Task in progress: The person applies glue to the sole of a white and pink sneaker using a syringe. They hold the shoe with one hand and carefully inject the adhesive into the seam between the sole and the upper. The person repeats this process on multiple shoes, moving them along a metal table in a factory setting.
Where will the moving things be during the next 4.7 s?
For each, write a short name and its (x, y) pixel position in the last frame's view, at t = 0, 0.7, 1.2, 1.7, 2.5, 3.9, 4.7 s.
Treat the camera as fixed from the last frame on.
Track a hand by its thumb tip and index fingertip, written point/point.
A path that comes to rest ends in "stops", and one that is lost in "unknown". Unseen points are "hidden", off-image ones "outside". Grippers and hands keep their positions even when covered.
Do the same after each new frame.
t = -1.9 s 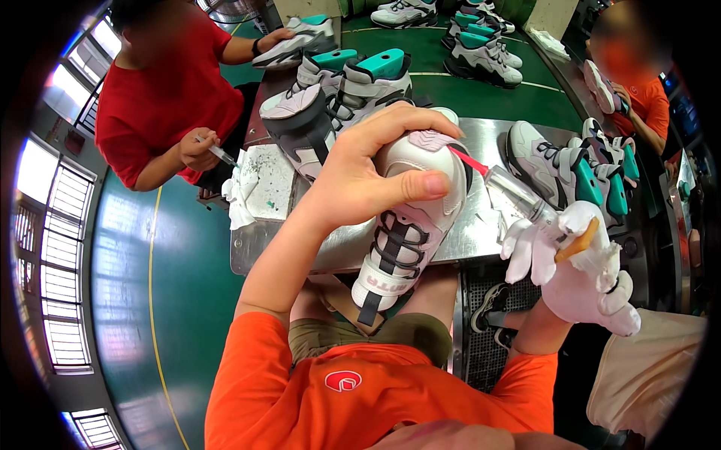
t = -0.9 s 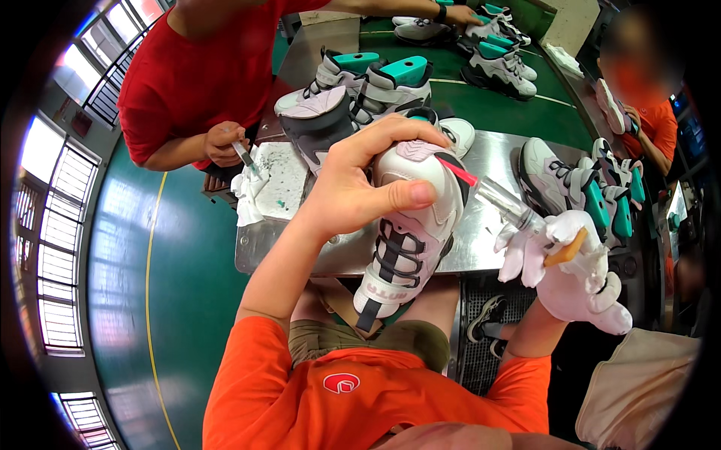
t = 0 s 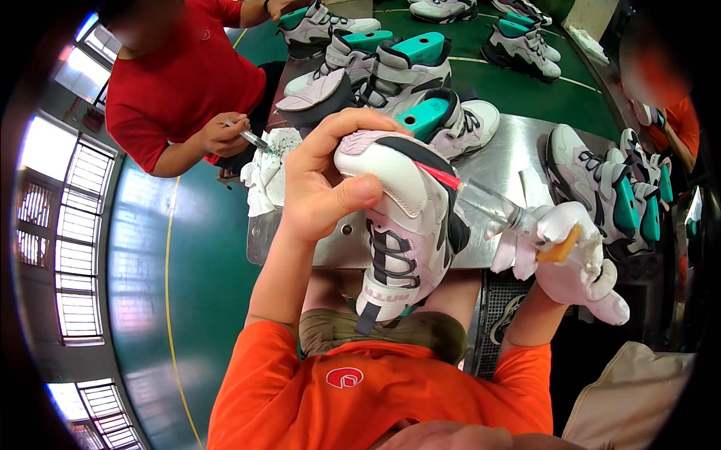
glue syringe with red tip: (501, 210) (488, 221) (491, 222) (566, 228) (511, 223) (510, 221) outside
white and pink sneaker: (406, 225) (437, 223) (436, 233) (444, 236) (525, 29) (515, 61) (544, 76)
left hand: (380, 190)/(384, 117) (368, 181)/(369, 108) (365, 178)/(368, 109) (373, 111)/(384, 75) (557, 4)/(559, 2) (479, 52)/(490, 28) (513, 399)/(514, 396)
right hand: (607, 293)/(539, 211) (580, 280)/(540, 212) (577, 286)/(553, 214) (517, 295)/(561, 235) (462, 274)/(502, 233) (466, 256)/(503, 227) outside

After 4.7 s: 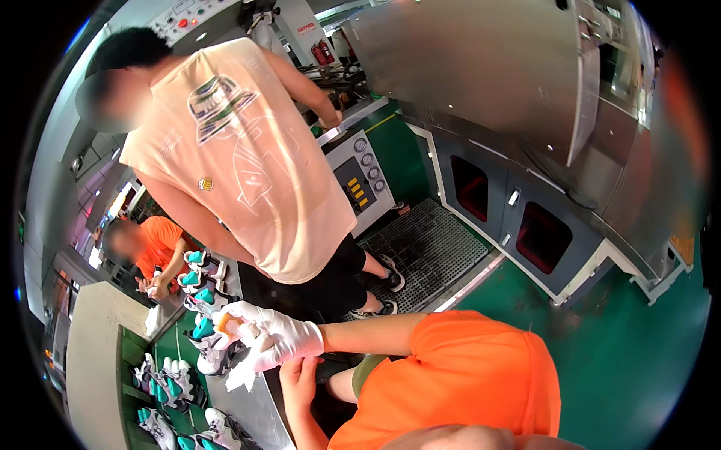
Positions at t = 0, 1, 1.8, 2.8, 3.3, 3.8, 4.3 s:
glue syringe with red tip: (231, 326) (255, 361) (258, 366) (238, 336) (255, 364) (244, 363) (250, 366)
white and pink sneaker: (212, 351) (212, 351) (212, 351) (218, 414) (257, 410) (248, 421) outside
left hand: (310, 353)/(315, 348) (269, 395)/(259, 392) (204, 368)/(210, 380) (169, 374)/(172, 372) (202, 376)/(202, 383) (259, 436)/(243, 422) outside
right hand: (255, 370)/(215, 320) (279, 361)/(258, 356) (288, 373)/(262, 368) (262, 349)/(239, 335) (278, 376)/(260, 366) (266, 367)/(247, 365) (268, 366)/(252, 366)

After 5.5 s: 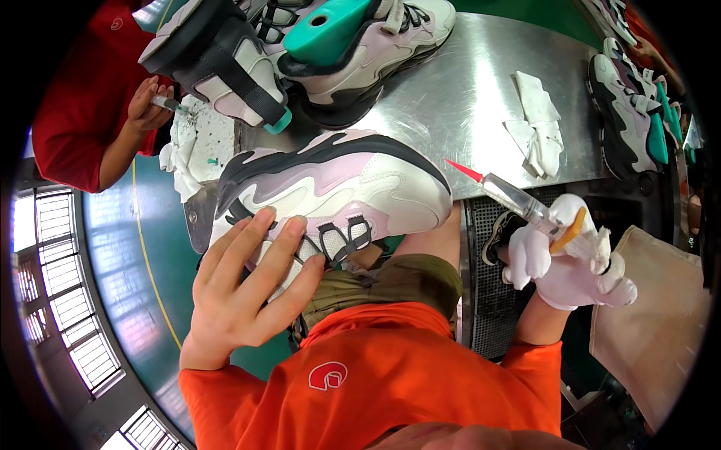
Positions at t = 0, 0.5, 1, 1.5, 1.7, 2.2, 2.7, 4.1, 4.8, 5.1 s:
glue syringe with red tip: (520, 202) (486, 185) (478, 181) (489, 194) (494, 202) (505, 213) (501, 226) (479, 253) (451, 241) (423, 239)
white and pink sneaker: (332, 193) (327, 201) (328, 202) (330, 199) (330, 199) (325, 200) (323, 200) (330, 201) (337, 176) (328, 173)
left hand: (291, 264)/(310, 258) (302, 266)/(311, 257) (313, 273)/(313, 261) (301, 269)/(312, 258) (306, 270)/(312, 258) (311, 283)/(317, 268) (320, 282)/(324, 270) (317, 281)/(334, 265) (307, 257)/(307, 204) (301, 254)/(288, 185)
right hand: (624, 304)/(551, 217) (591, 226)/(523, 187) (592, 208)/(511, 185) (547, 225)/(521, 191) (555, 226)/(521, 205) (588, 248)/(548, 244) (595, 315)/(558, 275) (487, 384)/(492, 274) (444, 364)/(457, 275) (411, 341)/(424, 297)

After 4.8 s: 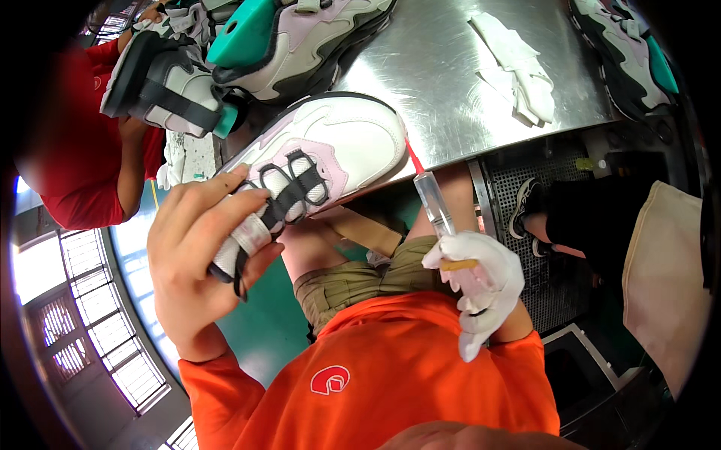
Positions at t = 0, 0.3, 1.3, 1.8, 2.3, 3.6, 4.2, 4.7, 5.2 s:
glue syringe with red tip: (437, 211) (416, 215) (474, 193) hidden hidden (594, 40) (388, 53) (429, 90) (433, 101)
white and pink sneaker: (310, 163) (306, 158) (304, 167) (432, 448) hidden hidden hidden (91, 216) (96, 236)
left hand: (276, 248)/(257, 194) (268, 245)/(241, 180) (270, 240)/(243, 199) (344, 234)/(302, 235) (330, 232)/(162, 65) (293, 48)/outside (153, 109)/(172, 36) (140, 125)/(169, 45) (143, 123)/(170, 46)
right hand: (446, 355)/(445, 250) (416, 329)/(418, 279) (429, 313)/(456, 245) unknown

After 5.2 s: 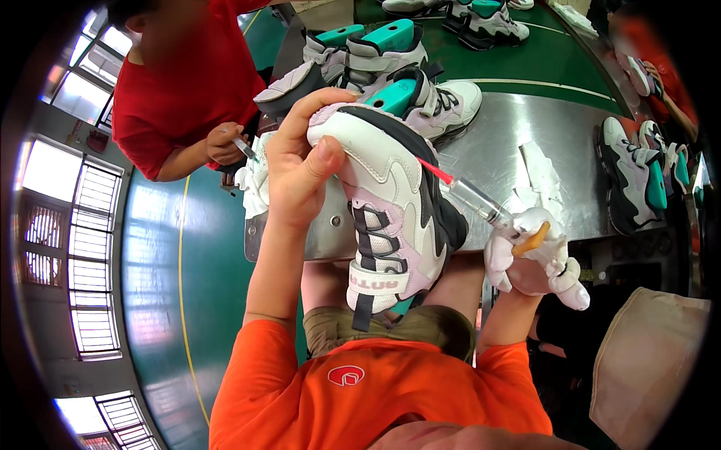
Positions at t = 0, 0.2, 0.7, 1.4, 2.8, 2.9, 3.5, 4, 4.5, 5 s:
glue syringe with red tip: (487, 208) (493, 212) (579, 194) (547, 191) (550, 211) (559, 227) (547, 211) (548, 240) (503, 241) (496, 243)
white and pink sneaker: (394, 210) (393, 226) (592, 156) (522, 47) (522, 43) (522, 43) (522, 43) hidden hidden hidden
white and pink sneaker: (630, 174) (630, 174) (630, 174) (630, 174) (604, 127) (525, 134) (381, 251) (383, 247) (380, 250) (383, 253)
left hand: (332, 146)/(342, 93) (333, 150)/(345, 95) (465, 18)/outside (474, 42)/(470, 45) (600, 115)/(596, 71) (480, 169)/(503, 135) (367, 308)/(389, 290) (349, 287)/(367, 280) (353, 290)/(373, 286) (353, 293)/(371, 289)
right hand: (569, 294)/(515, 224) (586, 306)/(521, 216) (535, 231)/(573, 192) (489, 213)/(543, 187) (507, 251)/(542, 215) (520, 263)/(550, 223) (531, 253)/(544, 204) (586, 264)/(557, 237) (604, 265)/(525, 235) (581, 257)/(510, 244)

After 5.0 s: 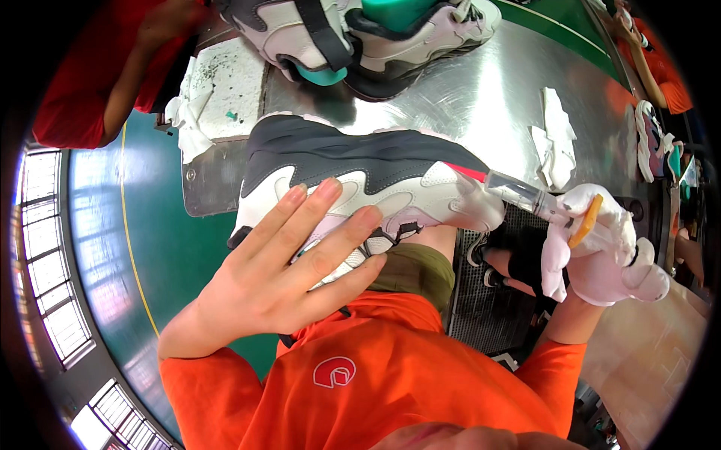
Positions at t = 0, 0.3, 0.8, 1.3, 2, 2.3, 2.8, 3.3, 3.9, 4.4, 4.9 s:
glue syringe with red tip: (531, 199) (539, 211) (547, 224) (542, 237) (530, 254) (534, 261) (534, 274) (509, 266) (472, 230) (446, 212) (476, 218)
white and pink sneaker: (366, 193) (365, 194) (365, 191) (358, 189) (349, 185) (353, 188) (355, 190) (368, 177) (377, 147) (353, 134) (352, 142)
left hand: (339, 257)/(366, 252) (331, 257)/(368, 253) (325, 254)/(360, 249) (330, 260)/(361, 252) (339, 272)/(368, 251) (345, 277)/(369, 251) (338, 271)/(376, 256) (317, 260)/(376, 239) (319, 227)/(375, 168) (298, 213)/(353, 138) (310, 218)/(355, 156)
right hand: (631, 245)/(540, 200) (650, 251)/(554, 212) (652, 304)/(559, 222) (628, 315)/(560, 240) (595, 343)/(574, 278) (588, 358)/(570, 286) (570, 368)/(552, 290) (489, 409)/(501, 279) (436, 330)/(467, 257) (428, 300)/(440, 242) (442, 298)/(468, 246)

